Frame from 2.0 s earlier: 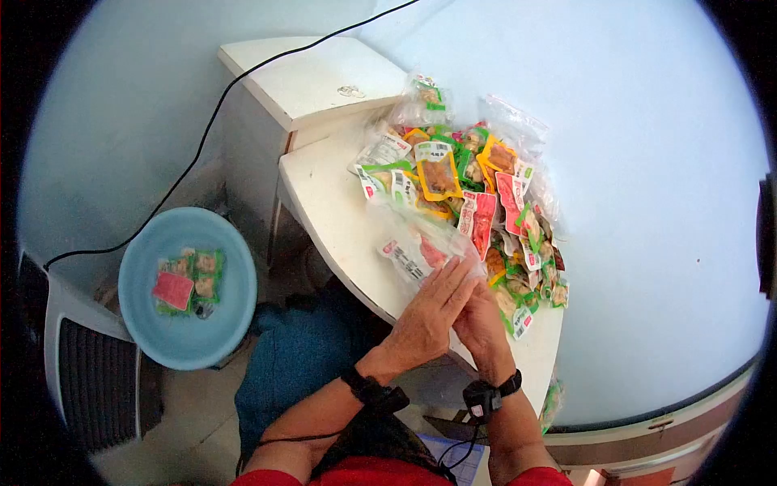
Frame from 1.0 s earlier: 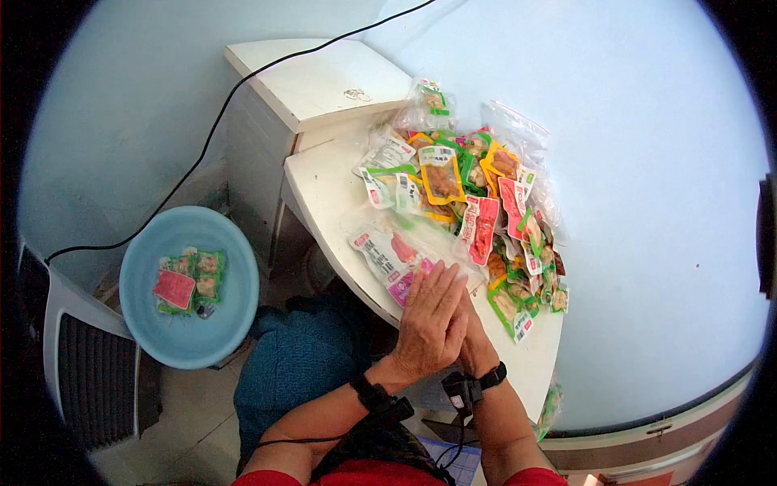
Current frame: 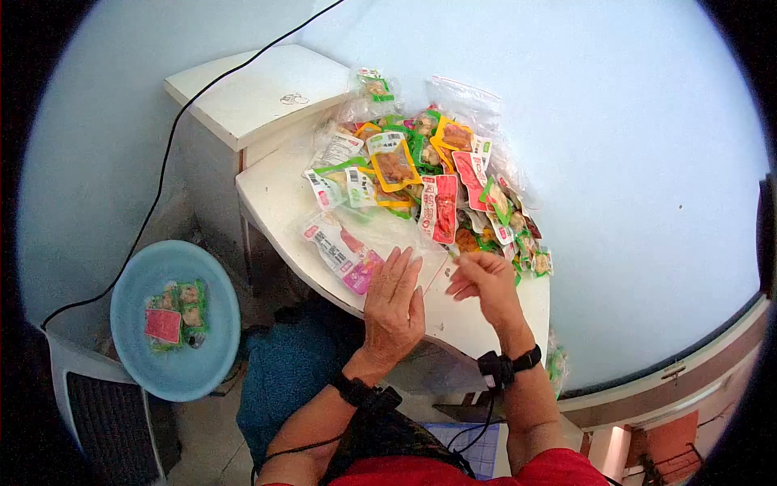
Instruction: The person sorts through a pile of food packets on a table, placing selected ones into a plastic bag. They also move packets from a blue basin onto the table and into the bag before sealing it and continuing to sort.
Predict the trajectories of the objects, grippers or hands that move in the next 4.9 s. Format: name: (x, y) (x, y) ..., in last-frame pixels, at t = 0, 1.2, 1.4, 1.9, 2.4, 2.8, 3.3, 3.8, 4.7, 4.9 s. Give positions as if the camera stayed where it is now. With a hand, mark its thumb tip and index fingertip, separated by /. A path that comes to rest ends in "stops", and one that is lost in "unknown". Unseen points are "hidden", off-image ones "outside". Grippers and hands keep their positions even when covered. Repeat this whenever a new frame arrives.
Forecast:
red snack packet: (438, 208) (497, 287) (488, 304) (418, 271) (376, 236) (373, 231) (374, 236) (376, 235) (369, 236) (368, 235)
green packet of pale strips: (491, 287) (491, 287) (491, 287) (491, 287) (491, 287) (491, 287) (491, 287) (486, 284) (455, 299) (435, 287)
left hand: (413, 290)/(416, 258) (403, 297)/(417, 261) (406, 301)/(423, 260) (414, 297)/(423, 260) (418, 291)/(423, 258) (416, 293)/(422, 261) (403, 297)/(427, 267) (412, 302)/(431, 285) (415, 300)/(423, 265) (419, 301)/(427, 264)
right hand: (460, 261)/(451, 260) (538, 287)/(533, 287) (534, 304)/(527, 304) (459, 283)/(441, 273) (416, 257)/(407, 247) (409, 256)/(401, 248) (456, 283)/(451, 275) (500, 298)/(513, 298) (472, 307)/(469, 288) (456, 296)/(451, 278)

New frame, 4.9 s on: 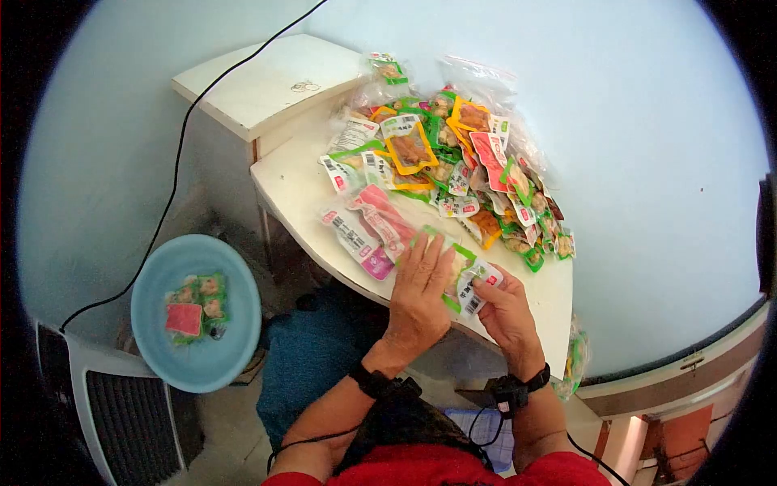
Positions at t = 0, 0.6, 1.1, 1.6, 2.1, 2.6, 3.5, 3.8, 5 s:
red snack packet: (385, 219) (371, 194) (385, 202) (394, 204) (397, 206) (397, 205) (393, 206) (391, 206) (382, 194)
green packet of pale strips: (456, 271) (387, 228) (363, 234) (366, 233) (368, 233) (367, 233) (366, 233) (365, 233) (357, 230)
small green packet of round snacks: hidden hidden hidden hidden hidden (543, 252) (488, 266) (491, 267) (410, 227)
left hand: (440, 286)/(447, 248) (458, 291)/(448, 248) (451, 289)/(442, 247) (449, 286)/(443, 247) (447, 282)/(443, 248) (445, 282)/(441, 246) (442, 279)/(442, 245) (432, 279)/(443, 246) (443, 282)/(451, 247)
right hand: (477, 280)/(472, 261) (434, 248)/(424, 240) (412, 262)/(406, 257) (459, 265)/(451, 257) (526, 266)/(531, 253) (531, 260)/(530, 251) (496, 254)/(501, 235) (501, 283)/(508, 273) (456, 252)/(442, 239)

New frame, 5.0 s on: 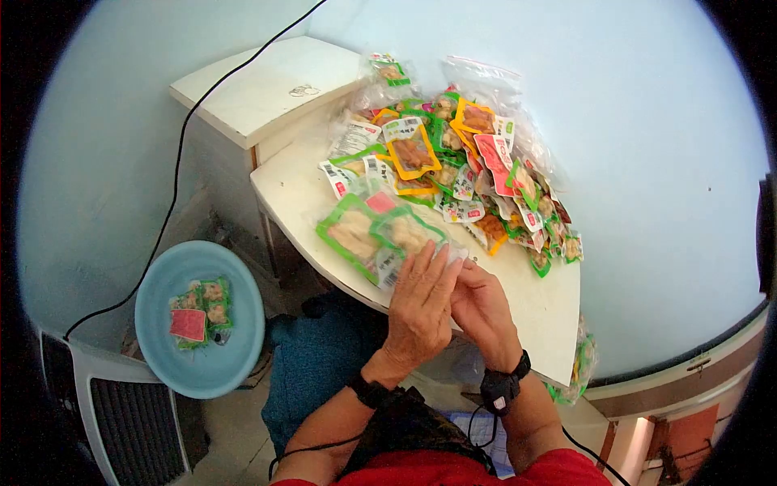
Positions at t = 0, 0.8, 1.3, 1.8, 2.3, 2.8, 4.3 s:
clear zip bag: (388, 241) (396, 238) (423, 258) (415, 252) (424, 250) (531, 265) (565, 259)
white and pink snack packet: hidden hidden hidden hidden hidden (525, 315) (555, 293)
red snack packet: (382, 203) (421, 237) (445, 259) (434, 255) (446, 262) (543, 296) (568, 285)
green packet of pale strips: (358, 239) (365, 239) (390, 246) (388, 248) (397, 250) hidden hidden
small green packet of round snacks: (413, 236) (399, 214) (424, 219) (418, 218) (434, 222) hidden hidden
left hand: (446, 293)/(455, 257) (447, 290)/(455, 263) (427, 331)/(440, 294) (417, 327)/(439, 309) (410, 321)/(416, 312) (484, 228)/(486, 222) (554, 233)/(550, 226)
right hand: (460, 261)/(446, 248) (443, 246)/(429, 242) (475, 262)/(469, 231) (463, 256)/(459, 242) (472, 244)/(470, 237) (565, 203)/(555, 203) (586, 226)/(575, 216)

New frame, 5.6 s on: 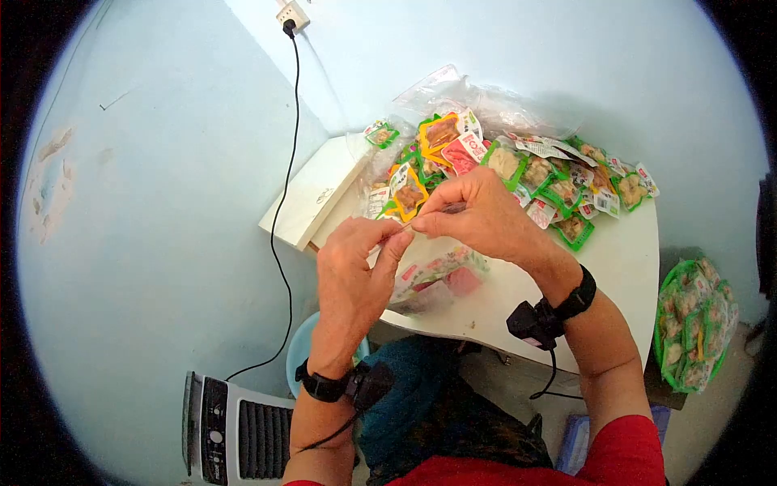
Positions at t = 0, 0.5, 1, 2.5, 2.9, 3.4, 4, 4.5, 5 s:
clear zip bag: (431, 264) (425, 262) (404, 265) (409, 281) (410, 289) (378, 282) (325, 326) (318, 368) (354, 376)
white and pink snack packet: (421, 298) (416, 300) (400, 308) (394, 302) (395, 304) (375, 282) (315, 317) (318, 363) (359, 371)
red snack packet: (461, 282) (453, 282) (434, 287) (431, 280) (430, 276) (394, 281) (335, 324) (319, 384) (351, 388)
left hand: (402, 235)/(393, 232) (388, 237)/(383, 238) (370, 234)/(364, 237) (401, 270)/(403, 265) (408, 276)/(413, 276) (343, 306)/(376, 278) (325, 330)/(327, 312) (310, 378)/(311, 369) (342, 377)/(342, 371)
right hand: (421, 226)/(426, 228) (435, 200)/(436, 199) (433, 174)/(435, 182) (438, 294)/(426, 274) (439, 283)/(428, 262) (405, 256)/(407, 258) (386, 299)/(389, 298) (404, 304)/(400, 303) (407, 300)/(404, 302)

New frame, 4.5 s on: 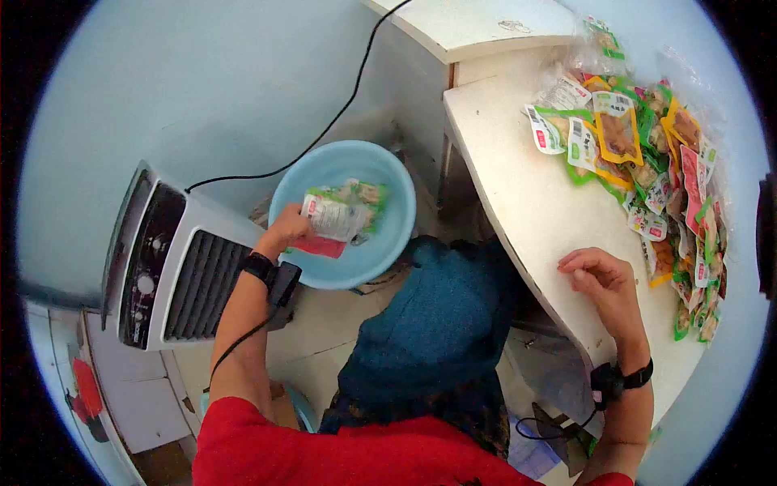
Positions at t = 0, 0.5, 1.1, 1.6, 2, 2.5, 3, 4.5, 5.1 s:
clear zip bag: (328, 225) (355, 245) stops
white and pink snack packet: (331, 217) (364, 240) stops
red snack packet: (318, 245) (343, 255) (348, 258) (344, 249) stops
second clear zip bag: hidden hidden hidden hidden (737, 206) (736, 211) hidden (586, 226) (591, 223)
left hand: (311, 234)/(317, 220) (340, 238)/(342, 228) (351, 229)/(350, 213) (400, 209)/(408, 207) (588, 259)/(588, 265) (605, 258)/(600, 265) (603, 252)/(599, 258) (554, 189)/(538, 162) (608, 280)/(600, 273)
right hand: (574, 276)/(567, 269) (576, 272)/(571, 271) (577, 273)/(569, 267) (640, 258)/(630, 246) (742, 265)/(746, 253) (740, 267)/(738, 251) unknown

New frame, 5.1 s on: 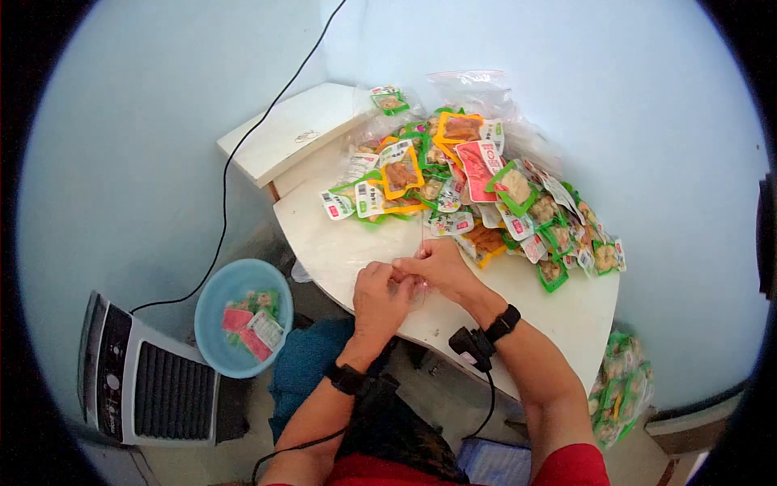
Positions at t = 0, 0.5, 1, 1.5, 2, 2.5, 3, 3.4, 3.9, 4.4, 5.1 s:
second clear zip bag: (376, 249) (366, 247) (365, 251) (354, 254) (351, 257) (349, 252) (336, 248) (300, 195) (291, 212) (301, 220) (309, 218)
green packet with white label: (345, 200) (345, 200) (345, 200) (345, 200) (345, 200) (345, 200) (345, 200) (345, 200) (345, 213) (408, 260) (419, 272)
yellow packet with white label: (386, 202) (386, 202) (386, 202) (386, 202) (386, 202) (386, 202) (386, 202) (386, 202) (414, 220) (446, 241) (443, 238)
left hand: (410, 281)/(398, 279) (363, 260)/(356, 265) (367, 263)/(361, 263) (394, 283)/(382, 270) (370, 288)/(378, 269) (368, 290)/(376, 267) (349, 283)/(356, 242) (283, 221)/(279, 186) (279, 240)/(272, 207) (323, 245)/(322, 213) (322, 252)/(319, 211)
right hand: (396, 261)/(416, 267) (394, 274)/(415, 268) (393, 281)/(385, 262) (406, 272)/(377, 243) (399, 270)/(395, 244) (393, 281)/(373, 243) (396, 267)/(388, 242) (407, 233)/(403, 221) (338, 232)/(340, 205) (429, 318)/(422, 287) (448, 279)/(433, 245)

